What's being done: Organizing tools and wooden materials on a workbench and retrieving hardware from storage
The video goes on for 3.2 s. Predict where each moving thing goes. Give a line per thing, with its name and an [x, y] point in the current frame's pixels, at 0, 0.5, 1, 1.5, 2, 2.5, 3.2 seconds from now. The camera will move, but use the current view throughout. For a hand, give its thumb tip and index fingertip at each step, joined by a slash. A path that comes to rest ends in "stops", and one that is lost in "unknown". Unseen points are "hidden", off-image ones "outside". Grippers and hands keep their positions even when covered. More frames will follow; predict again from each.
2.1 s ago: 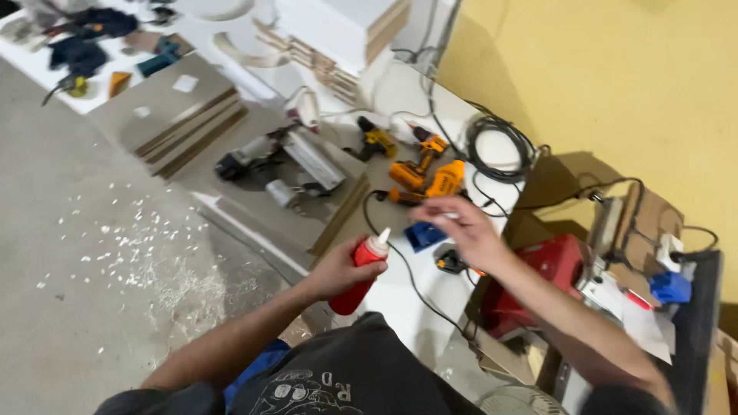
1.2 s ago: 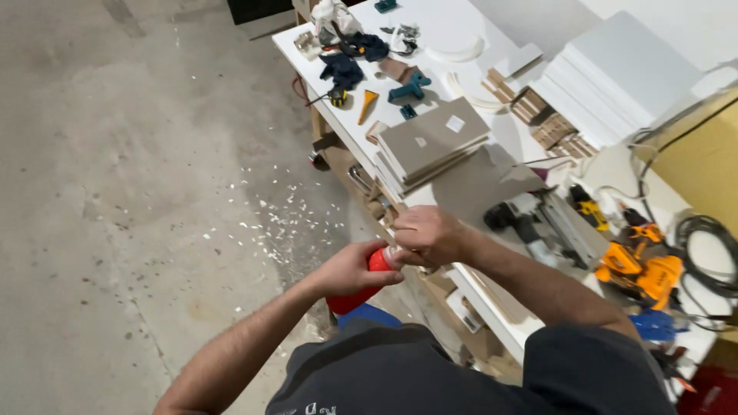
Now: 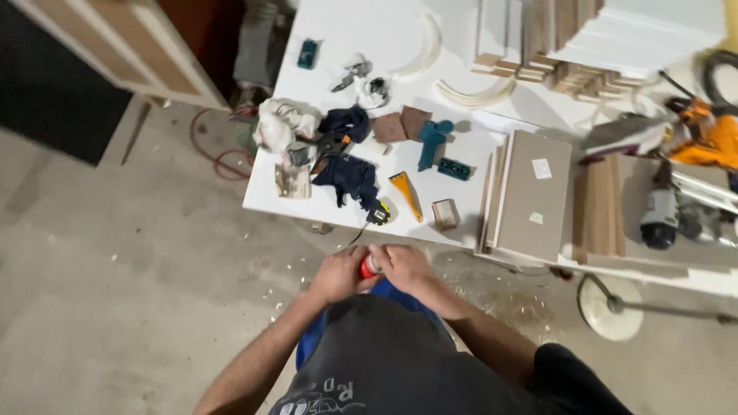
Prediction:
red glue bottle: [368, 267] [305, 221] [281, 200] [330, 179] [212, 208] outside outside
left hand: [378, 280]/[369, 256] [316, 227]/[306, 202] [290, 198]/[275, 175] [299, 159]/[294, 152] [196, 204]/[195, 195] outside outside
right hand: [369, 250]/[385, 266] [384, 236]/[391, 229] [392, 200]/[402, 200] [315, 184]/[326, 175] [212, 191]/[229, 211] outside outside

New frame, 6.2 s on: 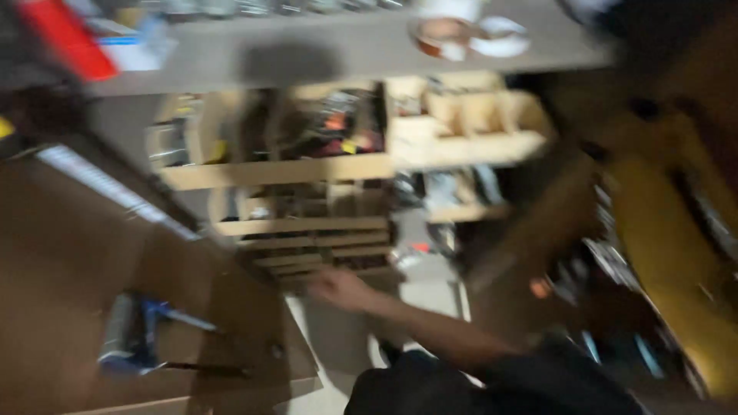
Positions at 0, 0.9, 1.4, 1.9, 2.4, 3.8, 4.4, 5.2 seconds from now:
right hand: [320, 298]/[318, 286] outside outside outside outside outside outside outside

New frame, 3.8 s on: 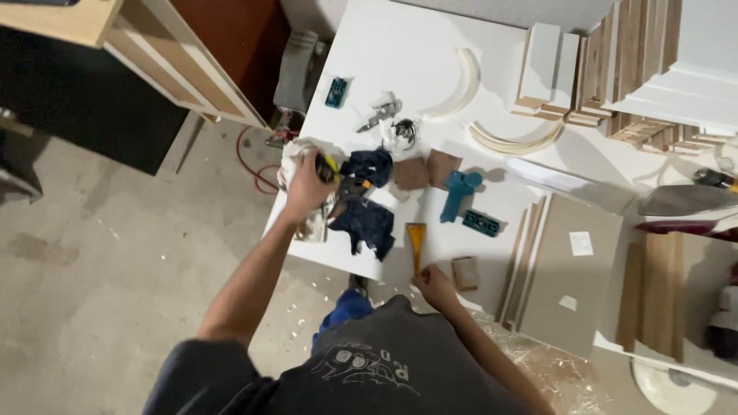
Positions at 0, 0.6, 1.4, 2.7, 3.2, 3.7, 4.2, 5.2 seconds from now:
yellow and black tape measure: [326, 168] [327, 152] [327, 136] stops
grey metal tool: [378, 114] [378, 114] [344, 47] [348, 58] stops
small whitish sandpaper piece: [399, 194] [399, 194] [399, 194] [399, 194] [408, 211] [427, 228] [418, 236] [417, 221]
left hand: [336, 182]/[321, 154] [355, 140]/[346, 117] [343, 69]/[340, 69] [396, 224]/[391, 203] [411, 225]/[402, 199] [421, 239]/[415, 214] [421, 226]/[418, 219] [414, 223]/[400, 209]
right hand: [414, 278]/[422, 275] [406, 267]/[422, 277] [407, 270]/[423, 280] [396, 263]/[409, 268] [420, 245]/[424, 240] [436, 224]/[437, 223] [429, 229]/[428, 221] [427, 244]/[434, 237]

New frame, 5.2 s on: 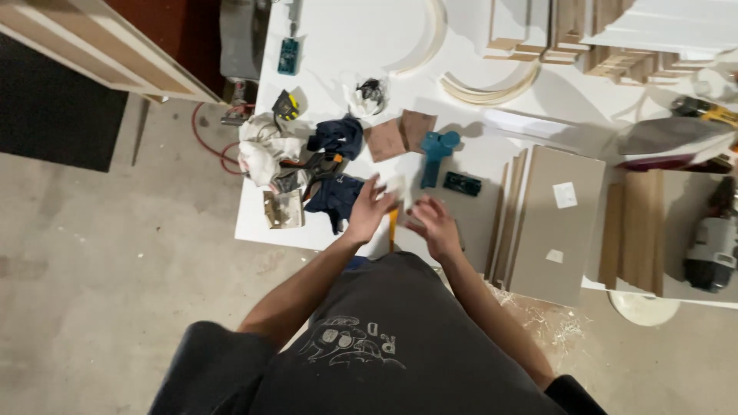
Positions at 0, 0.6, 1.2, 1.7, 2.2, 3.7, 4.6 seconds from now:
small whitish sandpaper piece: [395, 189] [390, 164] stops
small navy cloth: [337, 136] [344, 133] [321, 63] [278, 87] [236, 151] [311, 18] [305, 82]
white rag: [268, 151] [268, 151] [268, 151] [268, 151] [264, 152] outside outside
left hand: [393, 194]/[377, 179] [353, 153]/[342, 115] [325, 85]/[324, 65] [272, 84]/[275, 80] [256, 157]/[247, 145] [321, 14]/[318, 16] [319, 201]/[315, 187]
right hand: [409, 213]/[415, 204] [414, 229]/[410, 241] [414, 227]/[412, 241] [394, 213]/[395, 217] [302, 172]/[304, 165] [309, 166]/[307, 165] [347, 225]/[356, 198]

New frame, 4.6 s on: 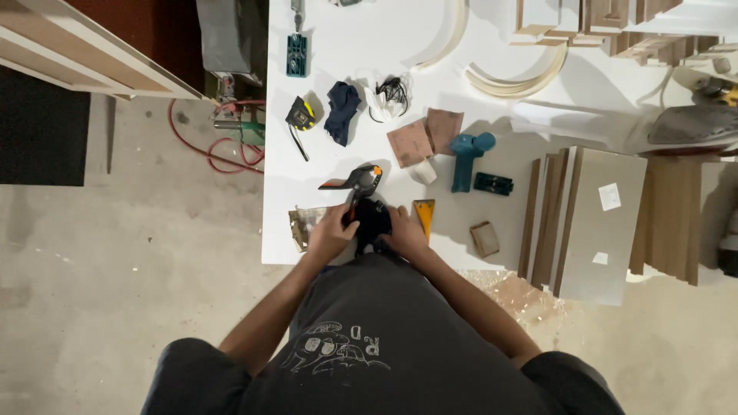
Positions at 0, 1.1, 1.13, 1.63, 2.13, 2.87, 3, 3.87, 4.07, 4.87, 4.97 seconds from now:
large navy cloth: [370, 222] [325, 83] [337, 111] stops
coiled black cable: [392, 91] [392, 91] [392, 91] [397, 99] [367, 248] [373, 351] [366, 354] [383, 378] [392, 375] [360, 325] [362, 332]
small white plastic bag: [382, 100] [382, 100] [382, 100] [390, 110] [356, 255] [358, 363] [350, 366] [364, 385] [372, 376] [315, 393] [317, 399]
yellow scraper: [424, 216] [424, 214] [424, 214] [425, 215] [428, 231] stops
left hand: [355, 220]/[348, 206] [362, 99]/[357, 73] [367, 95]/[362, 70] [394, 110]/[398, 94] [363, 241]/[359, 230] [362, 351]/[358, 346] [353, 351]/[351, 348] [378, 364]/[375, 352] [387, 352]/[384, 338] [319, 368]/[323, 363] [319, 369]/[324, 366]
right hand: [382, 239]/[388, 210] [412, 234]/[414, 228] [411, 234]/[414, 227] [414, 232]/[414, 227] [423, 287]/[422, 288] [405, 240]/[404, 236] [406, 252]/[407, 246] [403, 354]/[388, 341] [386, 357]/[385, 340] [360, 323]/[363, 298] [367, 321]/[369, 300]

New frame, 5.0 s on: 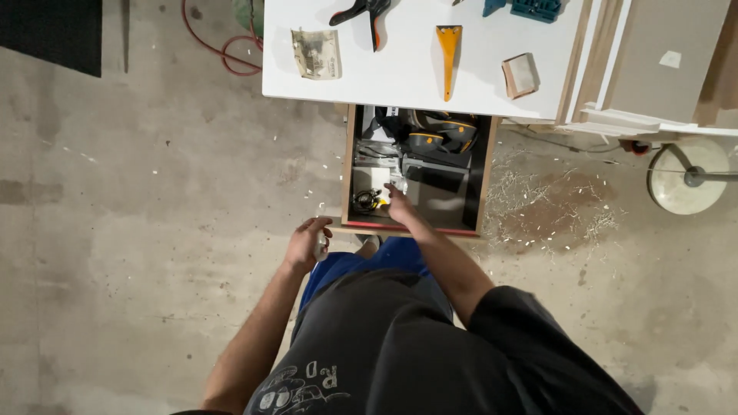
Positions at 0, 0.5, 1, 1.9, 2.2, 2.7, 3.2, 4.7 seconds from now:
small white plastic bag: [321, 244] [398, 201] [499, 66] [521, 55] [521, 55] [521, 55] hidden hidden
left hand: [324, 217]/[330, 219] [400, 204]/[397, 190] [382, 200]/[376, 194] [471, 202]/[479, 202] [538, 237]/[552, 250] [564, 293]/[549, 293] [393, 311]/[400, 308] outside
right hand: [380, 205]/[383, 184] [406, 211]/[401, 186] [478, 74]/[512, 51] [487, 259]/[489, 222] [496, 285]/[527, 244] [513, 262]/[513, 265] [409, 243]/[408, 241] outside

